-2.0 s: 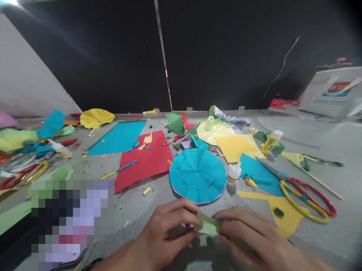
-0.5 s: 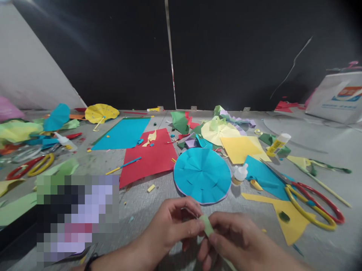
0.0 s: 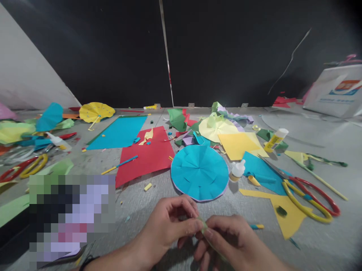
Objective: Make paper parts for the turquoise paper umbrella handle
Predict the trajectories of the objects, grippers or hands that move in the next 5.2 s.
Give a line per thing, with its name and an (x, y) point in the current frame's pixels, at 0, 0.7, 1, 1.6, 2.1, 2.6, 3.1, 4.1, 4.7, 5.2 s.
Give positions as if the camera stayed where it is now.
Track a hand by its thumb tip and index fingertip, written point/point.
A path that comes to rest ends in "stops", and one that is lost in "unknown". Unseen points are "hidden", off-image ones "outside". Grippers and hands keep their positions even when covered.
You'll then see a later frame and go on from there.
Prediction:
light green paper strip: (212, 239) (215, 228) (212, 214) (229, 238) (217, 235) (234, 258) (225, 262) (224, 248) (225, 248) (207, 230)
left hand: (209, 224)/(194, 224) (199, 205)/(186, 213) (195, 194)/(183, 203) (196, 196)/(183, 202) (199, 207)/(187, 210) (202, 209)/(187, 212) (203, 215)/(193, 222) (199, 208)/(187, 216) (197, 200)/(189, 206) (201, 208)/(191, 217)
right hand: (199, 226)/(192, 247) (202, 242)/(205, 224) (207, 219)/(209, 226) (234, 249)/(236, 233) (222, 244)/(220, 244) outside/(241, 265) (191, 231)/(205, 240) (201, 230)/(204, 241) (201, 227)/(201, 241) (201, 231)/(200, 247)

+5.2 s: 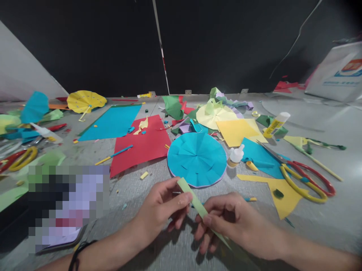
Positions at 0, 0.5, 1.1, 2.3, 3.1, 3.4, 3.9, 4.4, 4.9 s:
light green paper strip: (204, 214) (210, 224) (203, 214) (199, 211) (200, 209) (196, 203) (195, 205) (189, 197) (185, 192)
left hand: (197, 193)/(188, 203) (190, 187)/(185, 197) (193, 187)/(188, 196) (188, 181)/(183, 190) (204, 205)/(193, 208) (194, 192)/(188, 198) (202, 201)/(193, 204) (197, 195)/(187, 205) (195, 188)/(184, 205)
right hand: (197, 215)/(197, 230) (200, 218)/(195, 231) (198, 216)/(196, 230) (193, 234)/(199, 241) (199, 218)/(193, 236) (198, 219)/(195, 234) (201, 219)/(194, 236) (200, 221)/(191, 236) (198, 230)/(194, 242)

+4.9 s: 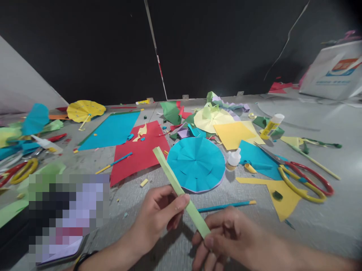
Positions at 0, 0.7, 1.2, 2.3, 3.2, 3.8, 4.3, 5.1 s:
light green paper strip: (184, 199) (182, 204) (184, 208) (189, 243) (189, 240) (191, 237) (190, 237) (186, 241)
left hand: (193, 195)/(184, 211) (172, 175)/(167, 199) (168, 168)/(169, 179) (204, 209)/(199, 231) (204, 216)/(195, 225) (207, 218)/(194, 228) (207, 219)/(197, 231) (202, 219)/(195, 232)
right hand: (198, 237)/(195, 249) (200, 240)/(193, 256) (204, 255)/(196, 262) (199, 200)/(207, 208) (203, 202)/(209, 216) (206, 191)/(213, 206) (208, 186)/(214, 200) (210, 187)/(208, 195)

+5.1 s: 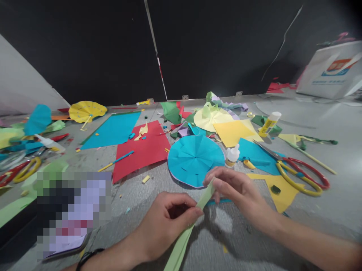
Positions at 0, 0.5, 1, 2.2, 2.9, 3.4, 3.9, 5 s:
light green paper strip: (188, 230) (189, 232) (189, 228) (200, 221) (213, 213) (223, 215) (209, 212) (230, 243)
left hand: (203, 210)/(197, 224) (204, 213)/(196, 227) (204, 211)/(194, 225) (211, 222)/(196, 236) (215, 235)/(183, 245) (217, 243)/(183, 249) (212, 248)/(175, 247) (208, 254)/(184, 266)
right hand: (211, 179)/(208, 188) (207, 186)/(212, 198) (209, 186)/(207, 201) (215, 179)/(231, 214) (228, 192)/(228, 211) (216, 200)/(239, 222) unknown

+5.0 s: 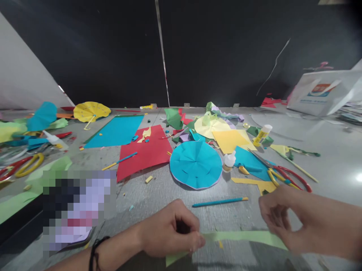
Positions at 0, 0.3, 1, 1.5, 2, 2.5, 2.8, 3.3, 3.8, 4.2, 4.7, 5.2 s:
light green paper strip: (226, 236) (207, 225) (203, 222) (203, 227) (200, 235) (201, 233) (202, 235) (203, 238) (204, 231) (210, 223) (212, 246) (212, 248)
left hand: (207, 245)/(186, 255) (206, 237)/(183, 247) (213, 220)/(204, 233) (213, 212)/(205, 231) (217, 221)/(207, 237) (218, 221)/(207, 236) (218, 216)/(212, 234) (219, 219)/(204, 236) (219, 224)/(202, 236) (211, 235)/(200, 244) (205, 264)/(195, 270) (200, 264)/(195, 265)

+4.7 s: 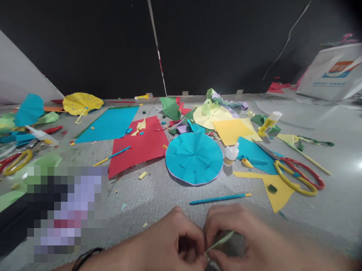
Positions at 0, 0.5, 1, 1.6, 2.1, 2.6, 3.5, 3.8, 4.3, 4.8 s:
light green paper strip: (210, 249) (210, 251) (204, 241) (211, 230) (218, 228) (228, 227) (224, 218) (206, 235) (211, 231) (211, 234)
left hand: (202, 269)/outside (196, 269)/(191, 270) (204, 263)/(185, 255) (219, 263)/(188, 247) outside/(189, 260) outside/(187, 267) (205, 241)/(189, 247) (207, 249)/(189, 251) (214, 241)/(199, 241) (217, 240)/(205, 247)
right hand: (214, 257)/(209, 256) (234, 247)/(225, 246) (220, 228)/(217, 213) (223, 199)/(233, 207) (234, 189)/(246, 197) (254, 171)/(263, 185) (263, 183)/(248, 165) (216, 237)/(211, 234) (211, 232)/(229, 244) (211, 241)/(231, 251)

